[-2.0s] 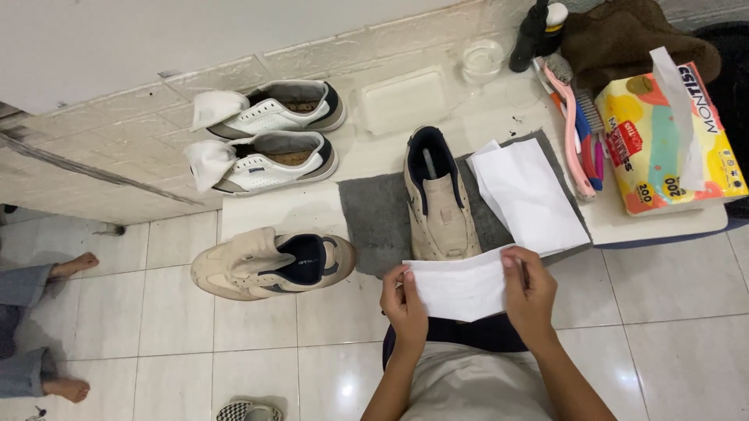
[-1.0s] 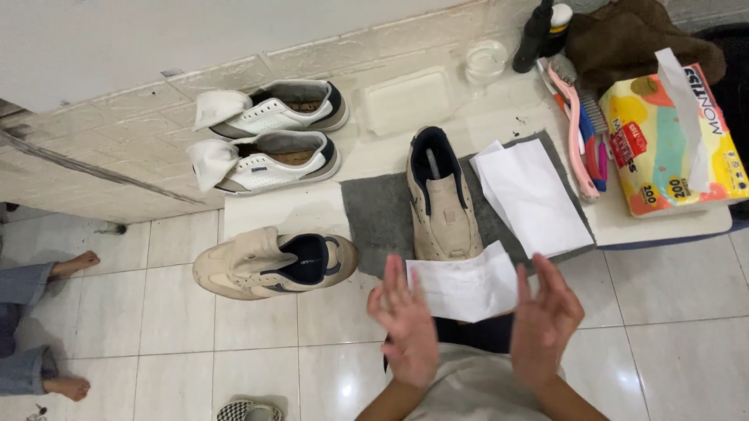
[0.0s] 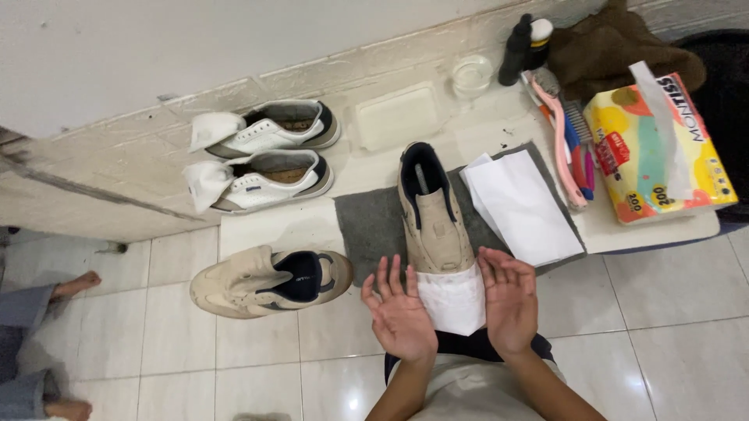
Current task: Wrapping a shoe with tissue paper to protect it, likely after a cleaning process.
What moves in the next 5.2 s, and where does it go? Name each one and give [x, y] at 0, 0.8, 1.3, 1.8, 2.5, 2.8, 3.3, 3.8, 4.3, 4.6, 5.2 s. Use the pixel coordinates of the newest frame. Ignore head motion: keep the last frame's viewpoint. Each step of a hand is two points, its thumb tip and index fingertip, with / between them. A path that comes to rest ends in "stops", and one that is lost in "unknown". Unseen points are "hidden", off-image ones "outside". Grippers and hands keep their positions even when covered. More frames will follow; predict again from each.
white tissue sheet: [452, 299] [423, 294] stops
white tissue sheet: hidden hidden hidden hidden [600, 289] [610, 266] [713, 289] [690, 292] [596, 290] [498, 274] [469, 289]
folded white tissues: [522, 210] [517, 195] [523, 252] [488, 285] [494, 289] [493, 291] [551, 237] [537, 202] [517, 197] stops
left hand: [376, 311]/[371, 280] [393, 334]/[387, 302] [475, 292]/[482, 253] [444, 279]/[470, 258] [451, 276]/[472, 251] [453, 273]/[478, 253] [540, 216]/[522, 194] [528, 212]/[512, 155] [554, 288]/[539, 278] [458, 280]/[462, 267] [413, 299]/[412, 282]
right hand: [522, 286]/[505, 269] [549, 243]/[548, 230] [552, 318]/[536, 294] [531, 361]/[512, 348] [683, 288]/[678, 291] [744, 283]/[733, 286] outside outside [712, 277]/[708, 280] [569, 269]/[574, 243] [514, 283]/[547, 246]

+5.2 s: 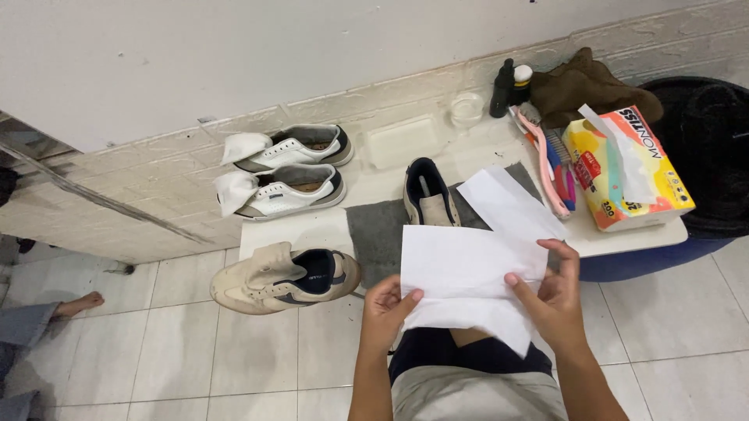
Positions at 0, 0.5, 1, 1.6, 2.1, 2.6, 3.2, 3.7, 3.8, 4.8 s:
white tissue sheet: [470, 284] [476, 282] [472, 293] [476, 304] [464, 288] [469, 284] [463, 309] [455, 274] [454, 274] [452, 267]
left hand: [420, 293]/[419, 279] [415, 297]/[425, 301] [434, 313]/[428, 293] [431, 305]/[431, 287] [426, 304]/[423, 285] [421, 304]/[418, 290] [405, 283]/[405, 289] [399, 262]/[386, 257] [396, 262]/[386, 261] [399, 255]/[408, 272]
right hand: [511, 278]/[538, 245] [547, 290]/[544, 281] [509, 303]/[527, 258] [527, 297]/[557, 277] [517, 303]/[510, 290] [513, 305]/[520, 287] [516, 288]/[515, 281] [513, 250]/[520, 245] [515, 249]/[518, 249] [500, 240]/[504, 262]

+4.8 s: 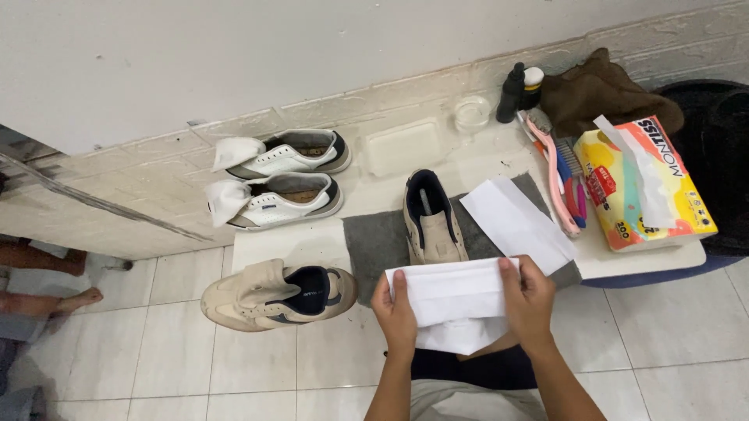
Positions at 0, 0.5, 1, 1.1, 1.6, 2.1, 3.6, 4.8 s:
folded white tissues: [517, 223] [517, 223] [517, 223] [517, 223] [517, 223] [517, 223] [509, 211] [447, 261]
left hand: [397, 273]/[407, 290] [396, 266]/[400, 290] [410, 259]/[410, 270] [405, 261]/[402, 264] [405, 287]/[388, 248] [386, 280]/[382, 249] [451, 267]/[452, 249] [391, 248]/[394, 268]
right hand: [505, 261]/[508, 283] [494, 250]/[500, 276] [471, 250]/[479, 258] [480, 249]/[485, 247] [500, 276]/[492, 233] [508, 247]/[485, 232] [526, 247]/[526, 248] [498, 232]/[494, 253]

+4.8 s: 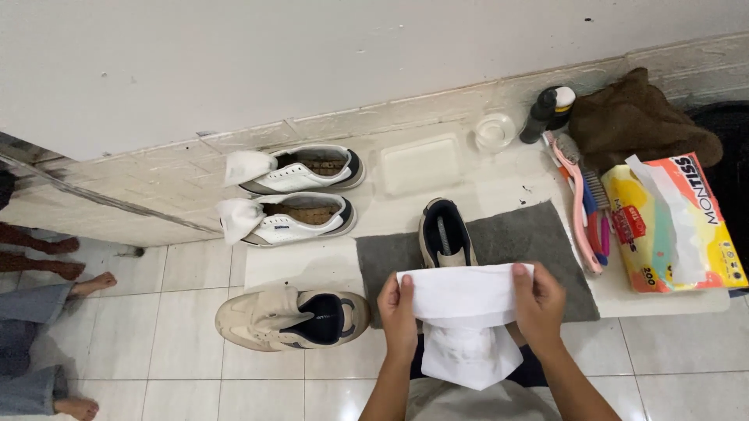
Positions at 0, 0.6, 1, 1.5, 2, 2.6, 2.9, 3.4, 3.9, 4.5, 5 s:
folded white tissues: [463, 294] [458, 283] stops
left hand: [406, 277]/[409, 296] [395, 267]/[405, 281] [409, 256]/[415, 269] [401, 254]/[399, 253] [459, 274]/[439, 261] [443, 255]/[438, 260] [439, 252]/[435, 252] [431, 255]/[440, 258] [433, 263]/[438, 261] [428, 254]/[441, 261] [460, 282]/[438, 263]
right hand: [518, 268]/[513, 287] [515, 254]/[512, 271] [489, 244]/[484, 255] [491, 241]/[488, 238] [462, 267]/[461, 254] [464, 256]/[464, 257] [464, 253]/[462, 251] [466, 253]/[460, 253] [465, 260]/[468, 259] [468, 252]/[462, 253] [457, 280]/[466, 257]

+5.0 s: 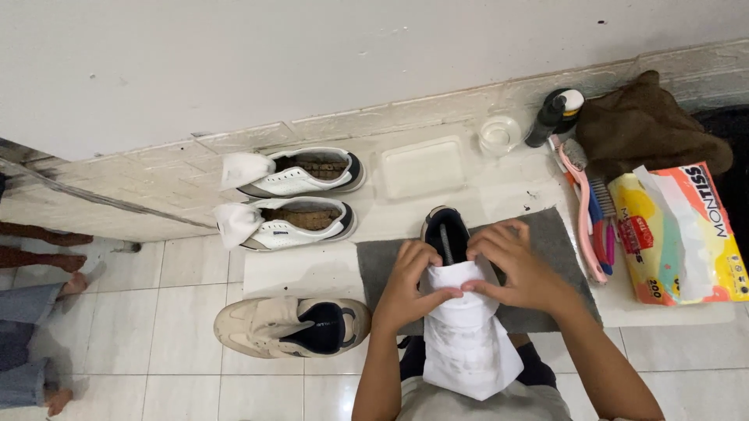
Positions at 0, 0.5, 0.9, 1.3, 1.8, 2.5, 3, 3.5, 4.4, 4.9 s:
left hand: [463, 291]/[441, 270] [459, 285]/[444, 281] [445, 265]/[445, 276] [465, 300]/[435, 267] [431, 307]/[415, 277] [436, 297]/[422, 246] [433, 307]/[441, 249] [391, 295]/[417, 244] [461, 303]/[406, 261] [464, 310]/[427, 271]
right hand: [460, 288]/[469, 264] [457, 287]/[465, 284] [459, 262]/[462, 274] [462, 296]/[478, 252] [494, 307]/[514, 266] [509, 274]/[485, 237] [494, 304]/[470, 248] [537, 268]/[503, 230] [459, 309]/[486, 258] [463, 318]/[496, 255]

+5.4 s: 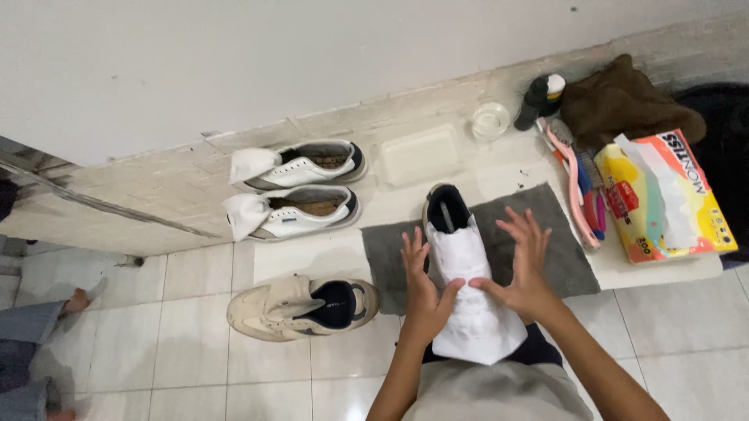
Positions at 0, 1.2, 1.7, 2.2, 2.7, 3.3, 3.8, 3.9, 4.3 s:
beige sneaker with navy lining: [449, 228] [450, 243] [447, 260] [462, 265] [487, 277] [487, 277] hidden hidden hidden
white tissue sheet: [479, 343] [479, 343] [557, 230] [527, 214] [540, 220] stops
white tissue sheet: [472, 309] [472, 309] [530, 221] [498, 229] [505, 243] stops
folded white tissues: [459, 256] [458, 267] [460, 254] [463, 242] [497, 261] [497, 261] hidden hidden hidden
white tissue sheet: [665, 192] [665, 192] [665, 192] [665, 192] [672, 199] [549, 325] [501, 329] [502, 338] [499, 324]
left hand: [463, 278]/[427, 243] [409, 264]/[400, 240] [428, 288]/[371, 252] [451, 310]/[392, 274] [470, 324]/[444, 290] [493, 313]/[459, 255] [432, 312]/[439, 312] [432, 317]/[445, 312] [444, 329]/[439, 316]
right hand: [465, 284]/[496, 223] [435, 224]/[454, 238] [456, 244]/[453, 243] [463, 267]/[460, 255] [688, 247]/[696, 228] [578, 305]/[584, 263] [565, 340]/[598, 289] [555, 352]/[555, 323] [553, 344]/[550, 327]

